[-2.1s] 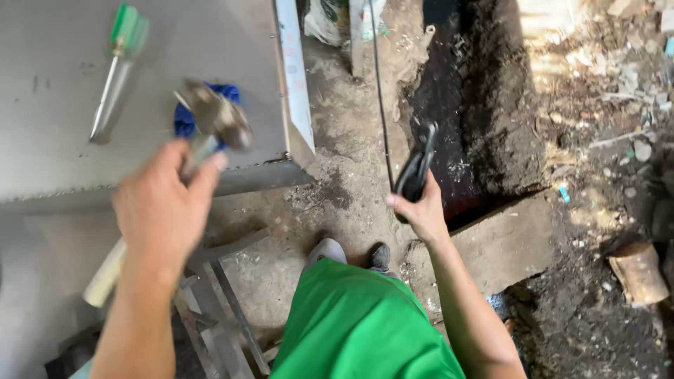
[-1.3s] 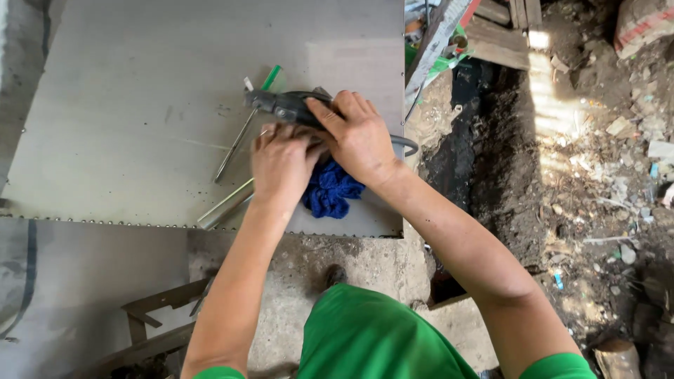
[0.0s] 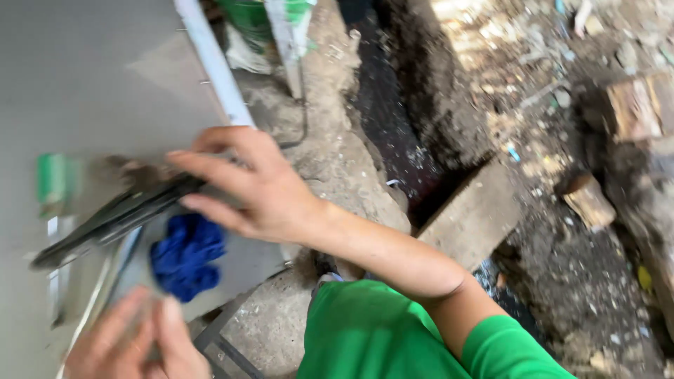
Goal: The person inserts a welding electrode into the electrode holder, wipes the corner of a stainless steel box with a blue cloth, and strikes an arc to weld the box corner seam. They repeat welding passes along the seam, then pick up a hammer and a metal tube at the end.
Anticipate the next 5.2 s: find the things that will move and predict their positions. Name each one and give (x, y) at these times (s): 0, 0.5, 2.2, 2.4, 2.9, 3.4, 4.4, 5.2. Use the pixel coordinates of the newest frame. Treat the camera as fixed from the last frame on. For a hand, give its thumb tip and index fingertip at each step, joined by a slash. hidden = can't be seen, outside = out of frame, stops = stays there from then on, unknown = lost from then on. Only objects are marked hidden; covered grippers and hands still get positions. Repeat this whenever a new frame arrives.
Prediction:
left hand: (162, 315)/(147, 322) (371, 249)/(362, 236) outside outside outside outside outside outside
right hand: (192, 206)/(180, 159) (373, 264)/(365, 266) outside outside outside outside outside unknown

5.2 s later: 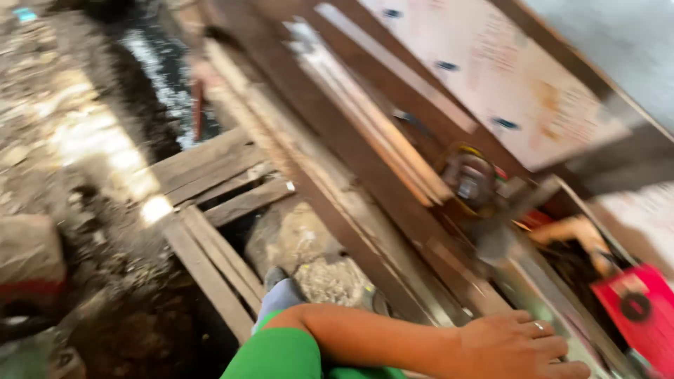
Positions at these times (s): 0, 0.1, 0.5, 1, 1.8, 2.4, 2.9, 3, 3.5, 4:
black electrode holder with cable: hidden hidden hidden hidden hidden hidden outside outside (557, 14) outside
thin welding electrode rod: hidden hidden hidden (223, 306) (177, 166) (179, 21) outside outside outside outside
left hand: (547, 372)/(576, 365) outside (297, 356)/(314, 346) (169, 299)/(179, 300) (178, 164)/(188, 166) (191, 29)/(196, 31) outside outside outside outside

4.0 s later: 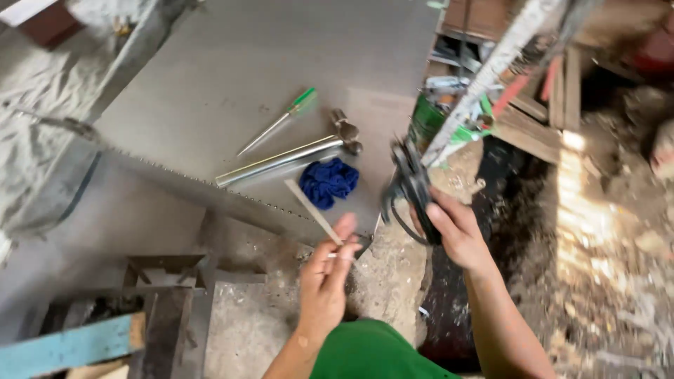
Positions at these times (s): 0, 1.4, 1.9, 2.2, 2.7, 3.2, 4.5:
black electrode holder with cable: (415, 189) (417, 300) (430, 309) (431, 310) (441, 317) (502, 364) outside
thin welding electrode rod: (318, 217) (283, 274) (338, 246) (353, 240) (344, 258) (466, 245) (503, 274)
left hand: (342, 250)/(345, 230) (329, 275)/(317, 250) (384, 263)/(375, 237) (398, 263)/(391, 236) (394, 279)/(390, 258) (434, 320)/(431, 314) (425, 289)/(419, 277)
right hand: (427, 206)/(417, 191) (432, 293)/(405, 298) (454, 297)/(415, 306) (456, 299)/(416, 307) (461, 341)/(414, 302) outside/(473, 353) outside

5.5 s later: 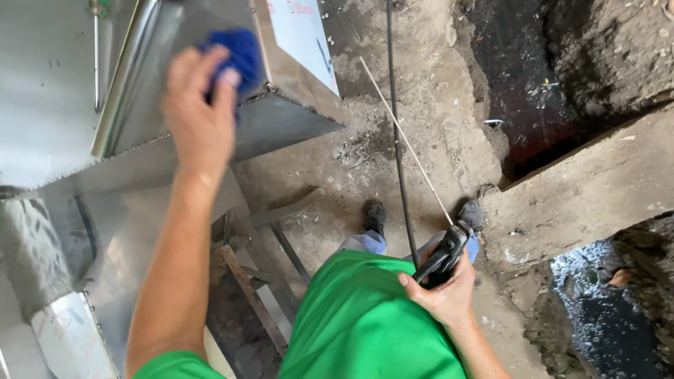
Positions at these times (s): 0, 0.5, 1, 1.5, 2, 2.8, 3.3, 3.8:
black electrode holder with cable: (443, 257) (445, 256) (449, 252) (435, 258) (428, 259) (463, 193) (399, 141) (389, 137)
thin welding electrode rod: (406, 141) (408, 140) (418, 133) (391, 155) (374, 168) (419, 73) (344, 35) (328, 59)
blue cloth: (234, 63) (297, 101) (300, 91) (221, 60) (221, 60) (221, 60) hidden hidden
left hand: (230, 76)/(216, 51) (318, 127)/(317, 112) (297, 118)/(296, 104) (205, 83)/(191, 42) (409, 273)/(410, 262) unknown
right hand: (401, 276)/(431, 256) (400, 273)/(433, 255) (406, 269)/(436, 252) (399, 274)/(431, 257) (397, 280)/(426, 260) (446, 214)/(452, 183) (401, 154)/(397, 135) (392, 148)/(390, 125)

